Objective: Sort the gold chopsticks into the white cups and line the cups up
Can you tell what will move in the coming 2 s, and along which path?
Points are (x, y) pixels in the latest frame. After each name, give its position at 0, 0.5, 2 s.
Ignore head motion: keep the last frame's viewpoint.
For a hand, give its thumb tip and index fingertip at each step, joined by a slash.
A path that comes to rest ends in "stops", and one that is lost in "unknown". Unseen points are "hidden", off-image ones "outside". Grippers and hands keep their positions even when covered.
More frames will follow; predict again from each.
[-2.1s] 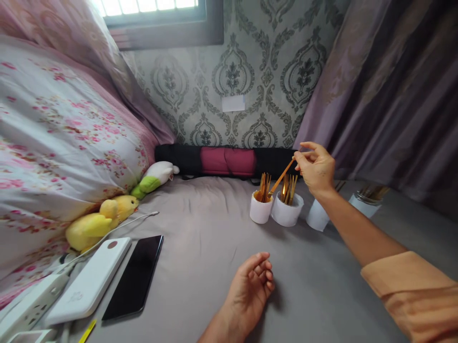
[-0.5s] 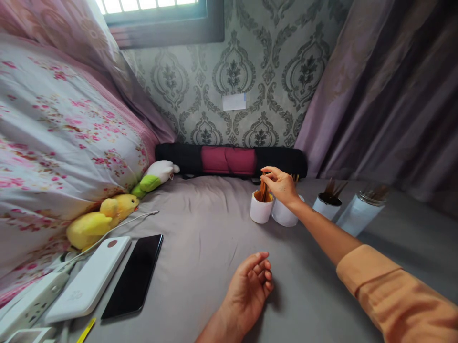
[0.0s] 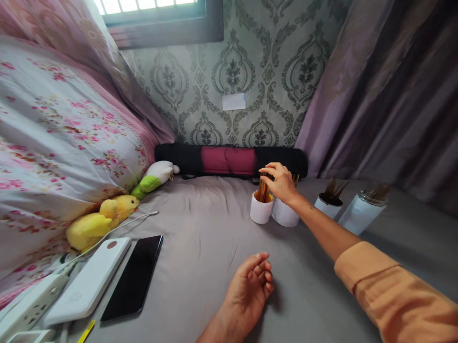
left hand: (261, 257)/(265, 256) (262, 257)/(266, 256) (313, 293)/(312, 286)
right hand: (262, 177)/(259, 172) (263, 176)/(264, 169) (405, 224)/(392, 218)

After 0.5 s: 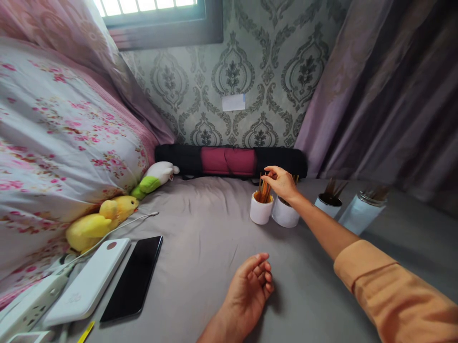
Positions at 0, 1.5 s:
left hand: (262, 258)/(265, 257) (313, 293)/(312, 286)
right hand: (263, 176)/(264, 169) (404, 225)/(391, 219)

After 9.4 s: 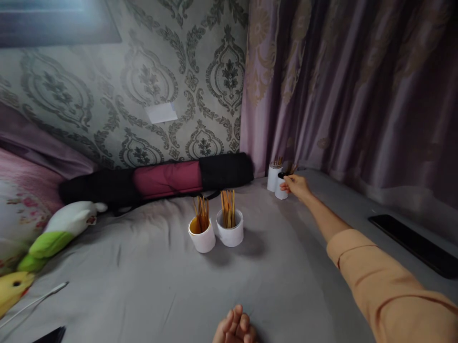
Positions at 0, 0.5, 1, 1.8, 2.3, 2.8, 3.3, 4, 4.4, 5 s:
wide white cup: (230, 230) (230, 230) (230, 230) (230, 230) (230, 230) (237, 224) (256, 218) (285, 209) (294, 203) (296, 202)
right hand: (283, 177)/(283, 180) (285, 177)/(283, 180) (282, 178)/(278, 178) (239, 217)/(235, 216) (236, 220)/(239, 227) (243, 216)/(245, 221) (263, 209)/(264, 214) (292, 201)/(292, 206) (300, 194)/(299, 198) (302, 193)/(301, 196)

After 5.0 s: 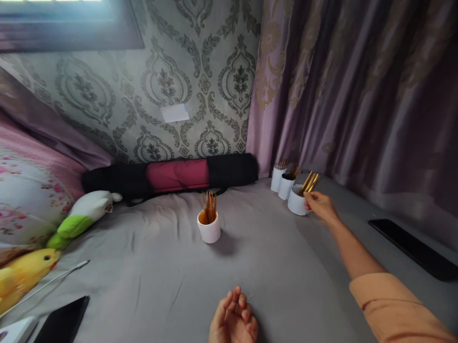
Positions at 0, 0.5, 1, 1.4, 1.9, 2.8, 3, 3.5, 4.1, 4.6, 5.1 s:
white cup with yellow interior: (209, 228) (209, 228) (209, 228) (209, 228) (209, 228) (209, 228) (208, 228) (209, 229) (235, 231) (266, 226) (290, 224)
left hand: (235, 293)/(239, 291) (235, 293)/(240, 291) (235, 294)/(239, 293) (235, 295)/(239, 294) (231, 296)/(233, 294) (221, 293)/(223, 292) (221, 292)/(223, 291) (221, 292)/(224, 291) (222, 293)/(225, 292) (227, 298)/(227, 293) (228, 298)/(229, 293)
right hand: (304, 193)/(303, 197) (301, 193)/(300, 196) (302, 194)/(300, 195) (304, 194)/(300, 191) (267, 207)/(263, 207) (214, 221)/(210, 218) (210, 222)/(209, 225) (212, 223)/(215, 228) (245, 225)/(245, 230) (279, 224)/(279, 228) (304, 222)/(302, 225)

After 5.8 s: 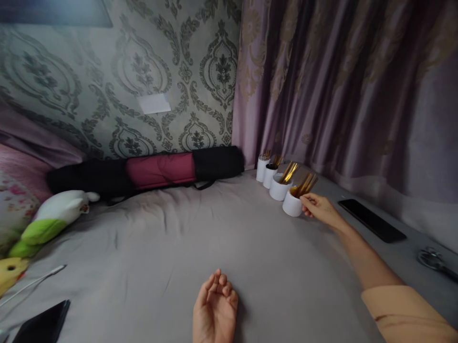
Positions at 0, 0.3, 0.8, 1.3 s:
left hand: (217, 278)/(218, 274) (218, 278)/(218, 274) (221, 280)/(220, 276) (215, 289)/(215, 283)

